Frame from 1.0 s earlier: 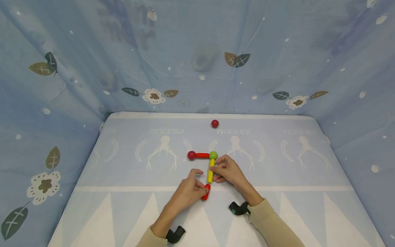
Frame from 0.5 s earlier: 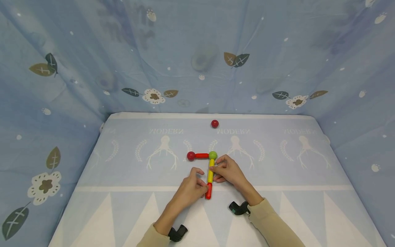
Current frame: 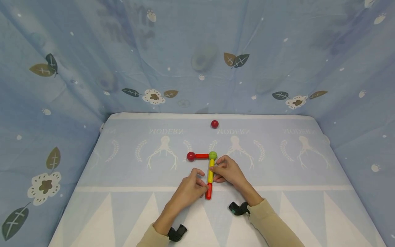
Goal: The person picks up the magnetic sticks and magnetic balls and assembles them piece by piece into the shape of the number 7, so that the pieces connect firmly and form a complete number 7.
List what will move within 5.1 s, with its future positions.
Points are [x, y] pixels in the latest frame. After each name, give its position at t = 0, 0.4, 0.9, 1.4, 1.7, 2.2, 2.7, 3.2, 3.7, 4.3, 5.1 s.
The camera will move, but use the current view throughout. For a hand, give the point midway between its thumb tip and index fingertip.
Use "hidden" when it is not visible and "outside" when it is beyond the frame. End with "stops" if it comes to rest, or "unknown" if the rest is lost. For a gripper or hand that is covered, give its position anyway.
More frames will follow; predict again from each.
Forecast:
red magnetic ball: [215, 124] [215, 124] [215, 124] [215, 124] [215, 123] [216, 124] [210, 139] [203, 170] [199, 189] [200, 198] [200, 201]
left hand: [204, 181] [197, 157] [206, 126] [213, 122] [213, 123] [215, 125] [209, 141] [203, 171] [199, 191] [199, 202] [199, 205]

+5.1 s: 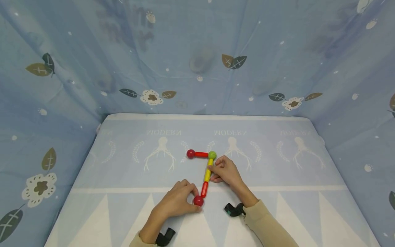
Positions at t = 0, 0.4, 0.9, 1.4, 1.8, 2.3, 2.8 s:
left hand: [197, 205] [198, 206] [197, 194] [193, 152] stops

